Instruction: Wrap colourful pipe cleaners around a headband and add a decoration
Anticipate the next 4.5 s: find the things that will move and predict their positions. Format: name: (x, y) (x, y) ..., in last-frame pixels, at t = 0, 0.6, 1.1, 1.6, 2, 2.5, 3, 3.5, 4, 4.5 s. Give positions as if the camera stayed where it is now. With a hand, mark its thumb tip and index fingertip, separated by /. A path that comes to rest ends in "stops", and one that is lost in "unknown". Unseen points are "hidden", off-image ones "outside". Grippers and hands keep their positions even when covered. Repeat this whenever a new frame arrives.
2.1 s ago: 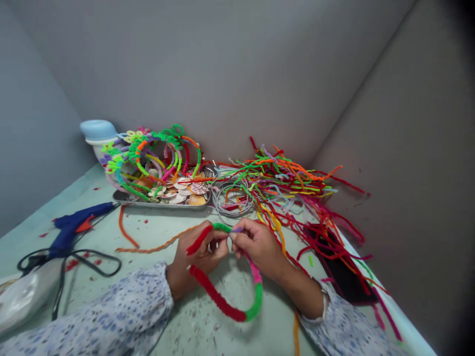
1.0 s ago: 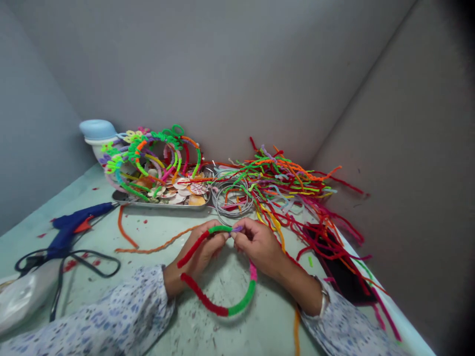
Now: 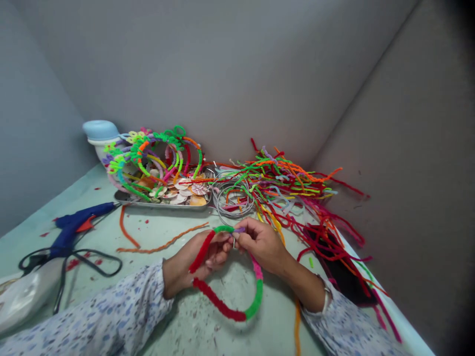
pipe-cleaner-wrapped headband (red, green, pink): (258, 273) (258, 271) (259, 271) (258, 272) (257, 272) (250, 276) (260, 266) (265, 270) (267, 272) (270, 275)
right hand: (235, 234)/(233, 236) (235, 234)/(234, 236) (237, 235)/(234, 236) (237, 236)/(234, 236) (234, 235)/(234, 237) (233, 235)/(231, 237) (238, 229)/(235, 230) (240, 237)/(234, 238) (242, 239)/(235, 241) (243, 243)/(237, 246)

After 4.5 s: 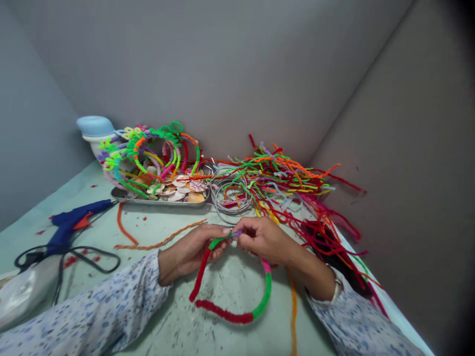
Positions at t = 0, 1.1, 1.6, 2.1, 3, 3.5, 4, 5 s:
pipe-cleaner-wrapped headband (red, green, pink): (267, 269) (262, 271) (261, 272) (261, 272) (262, 268) (262, 270) (260, 270) (249, 298)
left hand: (231, 231)/(230, 235) (231, 239)/(229, 249) (229, 240)/(229, 246) (229, 240)/(223, 245) (232, 240)/(227, 247) (231, 240)/(227, 246) (235, 238)/(232, 243) (233, 263)/(231, 262)
right hand: (241, 238)/(235, 242) (242, 240)/(234, 244) (241, 241)/(234, 244) (240, 239)/(232, 237) (242, 235)/(239, 238) (238, 237)/(236, 239) (240, 235)/(238, 240) (243, 252)/(232, 260)

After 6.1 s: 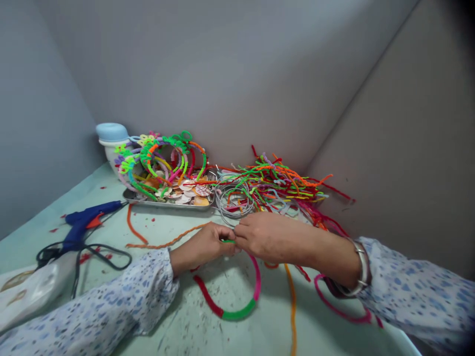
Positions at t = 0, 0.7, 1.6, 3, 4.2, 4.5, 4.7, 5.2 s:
pipe-cleaner-wrapped headband (red, green, pink): (258, 280) (261, 277) (261, 281) (258, 247) (251, 245) (254, 245) (257, 246) (257, 250)
short green pipe cleaner piece: hidden (270, 259) (270, 259) hidden (266, 221) (254, 219) (249, 216) (242, 220)
left hand: (236, 251)/(237, 253) (239, 251)/(240, 254) (241, 254)/(244, 258) (236, 230)/(231, 236) (235, 233)/(233, 234) (236, 232)/(235, 234) (237, 233)/(237, 235) (240, 234)/(237, 234)

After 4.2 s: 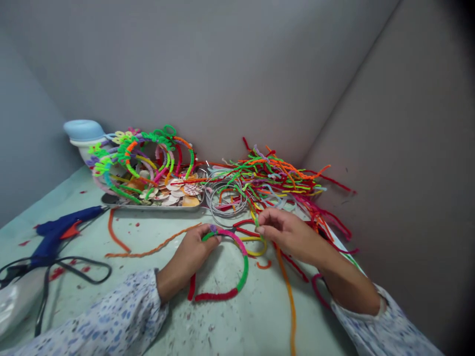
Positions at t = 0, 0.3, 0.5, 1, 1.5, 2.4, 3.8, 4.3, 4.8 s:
pipe-cleaner-wrapped headband (red, green, pink): (243, 247) (245, 248) (247, 249) (247, 254) (248, 255) (251, 266) stops
short green pipe cleaner piece: (257, 222) (245, 219) (239, 216) (230, 222) (227, 228) (226, 230) (227, 242) (226, 240) (228, 232)
left hand: (224, 236)/(223, 236) (225, 235)/(224, 237) (226, 236)/(227, 238) (229, 237)/(227, 237) (228, 239)/(229, 239) (228, 238)/(225, 245) (228, 243)/(226, 244) (230, 246)/(227, 247) (230, 242)/(226, 247)
right hand: (261, 229)/(260, 228) (245, 214)/(246, 214) (235, 221)/(237, 220) (226, 227)/(228, 231) (227, 231)/(226, 234) (228, 231)/(225, 233) (230, 238)/(226, 238) (233, 238)/(226, 238) (232, 235)/(226, 228)

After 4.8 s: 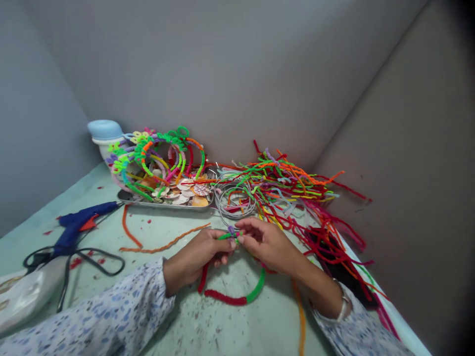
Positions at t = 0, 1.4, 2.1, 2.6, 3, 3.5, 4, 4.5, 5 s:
pipe-cleaner-wrapped headband (red, green, pink): (263, 270) (265, 273) (265, 262) (254, 269) (251, 265) (255, 261) (258, 258) (263, 260) (262, 263)
left hand: (239, 245)/(234, 250) (241, 241)/(236, 245) (233, 232)/(234, 225) (242, 237)/(241, 242) (240, 232)/(237, 237) (243, 228)/(239, 230) (245, 231)/(242, 236) (248, 232)/(245, 236) (245, 233)/(243, 242)
right hand: (241, 238)/(235, 230) (244, 238)/(242, 241) (246, 229)/(247, 234) (239, 229)/(237, 235) (238, 230)/(236, 235) (241, 228)/(239, 235) (243, 228)/(242, 233) (246, 226)/(245, 237) (244, 231)/(246, 240)

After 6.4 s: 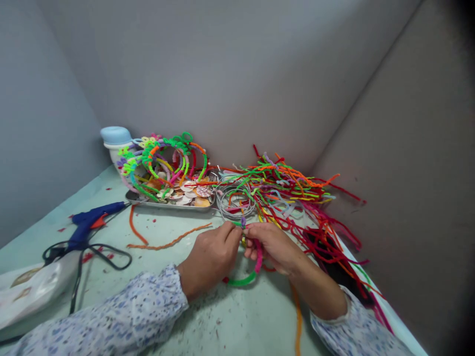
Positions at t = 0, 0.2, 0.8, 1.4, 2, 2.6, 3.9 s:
left hand: (234, 240)/(240, 239) (232, 242)/(238, 244) (234, 236)/(236, 243) (244, 238)/(243, 242) (245, 243)/(244, 245) (245, 247)/(246, 250) (245, 246)/(245, 255)

